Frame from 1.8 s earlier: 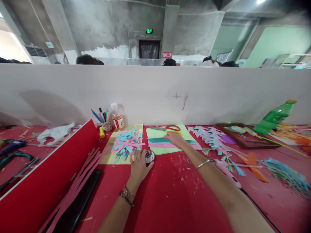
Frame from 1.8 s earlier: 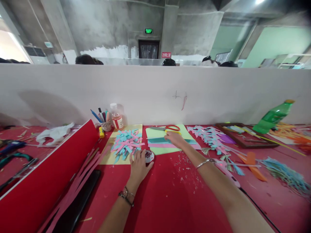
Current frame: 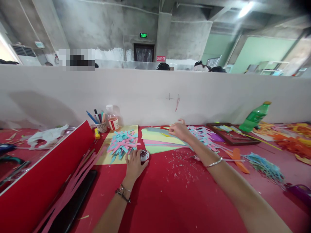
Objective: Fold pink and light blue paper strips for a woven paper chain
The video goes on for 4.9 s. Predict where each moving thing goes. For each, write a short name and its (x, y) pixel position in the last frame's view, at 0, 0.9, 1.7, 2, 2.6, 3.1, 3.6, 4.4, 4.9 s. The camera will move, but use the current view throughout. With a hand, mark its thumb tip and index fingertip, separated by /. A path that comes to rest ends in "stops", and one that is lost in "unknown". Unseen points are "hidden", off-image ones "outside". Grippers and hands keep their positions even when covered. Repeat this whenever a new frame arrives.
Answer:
light blue paper strip: (165, 132) (163, 196) (166, 208) (163, 210) (160, 208) stops
left hand: (146, 160)/(142, 151) (151, 207)/(152, 199) (144, 215)/(150, 209) (146, 220)/(152, 214) (143, 215)/(144, 216) (139, 206)/(137, 208) (135, 207)/(136, 208) outside/(159, 214) outside/(158, 214)
right hand: (168, 131)/(171, 133) (165, 201)/(157, 182) (177, 207)/(173, 207) (171, 221)/(165, 212) (164, 209)/(167, 211) (160, 203)/(164, 203) stops

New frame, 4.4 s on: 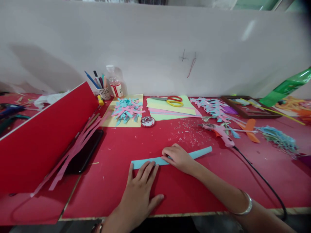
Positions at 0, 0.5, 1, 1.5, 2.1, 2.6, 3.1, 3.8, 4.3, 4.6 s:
light blue paper strip: (163, 161) (163, 161) (165, 160) (170, 148) (192, 154) (191, 152) (191, 151) (195, 154) (169, 153) (195, 157)
left hand: (163, 195)/(161, 166) (167, 193)/(160, 167) (145, 167)/(143, 155) (147, 142)/(149, 140) (148, 140)/(146, 135) (148, 141)/(147, 138) (147, 139)/(148, 144) (149, 141)/(148, 147) (149, 140)/(150, 145) (150, 142)/(151, 145)
right hand: (162, 157)/(165, 158) (161, 158)/(165, 158) (163, 165)/(164, 161) (166, 153)/(164, 143) (159, 147)/(159, 148) (160, 146)/(162, 150) (159, 147)/(161, 146) (160, 145)/(164, 149) (161, 146)/(164, 148) (158, 148)/(160, 147)

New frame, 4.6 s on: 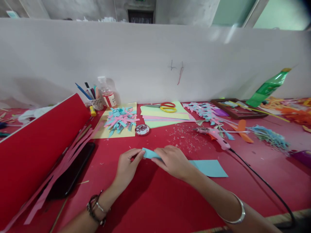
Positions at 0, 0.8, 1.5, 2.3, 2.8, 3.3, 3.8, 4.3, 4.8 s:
light blue paper strip: (193, 165) (167, 165) (169, 166) stops
left hand: (145, 152)/(146, 155) (151, 158)/(151, 164) (148, 154)/(149, 165) (146, 153)/(146, 163) (145, 152)/(145, 163) (143, 152)/(144, 164) (147, 155)/(144, 167) (148, 155)/(149, 163) (145, 153)/(146, 156)
right hand: (154, 158)/(157, 156) (157, 157)/(160, 162) (158, 157)/(160, 163) (157, 157)/(159, 161) stops

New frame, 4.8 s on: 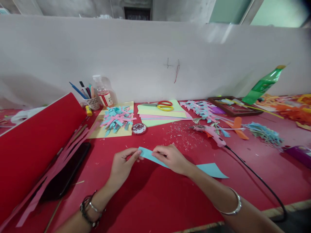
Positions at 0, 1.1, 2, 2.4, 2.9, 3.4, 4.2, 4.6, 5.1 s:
light blue paper strip: (166, 165) (164, 166) (162, 168) (164, 163) (164, 163) (154, 163) (148, 166) (143, 162) (148, 166)
left hand: (140, 152)/(142, 155) (142, 152)/(144, 164) (141, 153)/(142, 159) (134, 148)/(134, 153) (136, 149)/(138, 146) (144, 161)/(142, 163) (146, 163)/(143, 167) (140, 160)/(136, 164) (147, 163)/(142, 167)
right hand: (153, 154)/(153, 159) (152, 155)/(152, 160) (150, 160)/(150, 161) (152, 159)/(154, 159) (154, 157)/(158, 158) (152, 161)/(157, 160) (153, 167)/(157, 166) (159, 162)/(163, 163) (155, 165)/(159, 166)

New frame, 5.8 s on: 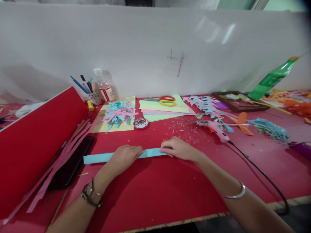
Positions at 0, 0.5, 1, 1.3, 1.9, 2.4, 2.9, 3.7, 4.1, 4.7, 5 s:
light blue paper strip: (144, 154) (143, 152) (114, 160) (112, 158) (117, 163) (145, 154) (150, 158) (150, 161) (149, 161) (147, 160) (146, 160)
left hand: (142, 152)/(137, 156) (141, 151)/(137, 154) (147, 154)/(142, 156) (145, 153)/(140, 156) (148, 154)/(144, 157) (145, 154)/(141, 156) (147, 155)/(143, 159) (147, 157)/(145, 159) (145, 158)/(141, 159) (125, 162)/(126, 158) (117, 164)/(128, 156)
right hand: (160, 150)/(165, 155) (158, 150)/(160, 154) (156, 152)/(158, 157) (158, 150)/(161, 155) (154, 154)/(156, 156) (157, 149)/(159, 150) (153, 153)/(155, 155) (151, 158)/(154, 158) stops

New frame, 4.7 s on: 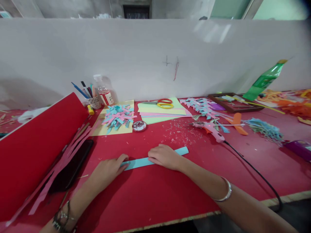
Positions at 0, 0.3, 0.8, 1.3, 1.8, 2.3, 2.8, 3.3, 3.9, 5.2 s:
light blue paper strip: (145, 162) (145, 162) (147, 161) (147, 161) (149, 161) (149, 160) (150, 160) (135, 162) (131, 174) (163, 171)
left hand: (125, 164)/(125, 160) (117, 166)/(127, 158) (144, 185)/(144, 164) (150, 188)/(146, 164) (149, 187)/(147, 163) (148, 187)/(146, 164) (145, 178)/(145, 161) (172, 156)/(167, 155) (173, 152)/(167, 159) (169, 165)/(165, 173)
right hand: (149, 160)/(152, 160) (149, 160)/(153, 160) (149, 160)/(152, 160) (151, 163)/(154, 160) (170, 159)/(171, 154) (190, 153)/(188, 148) (187, 155)/(185, 150) (181, 156)/(180, 151) (185, 150)/(183, 158) (180, 162)/(179, 166)

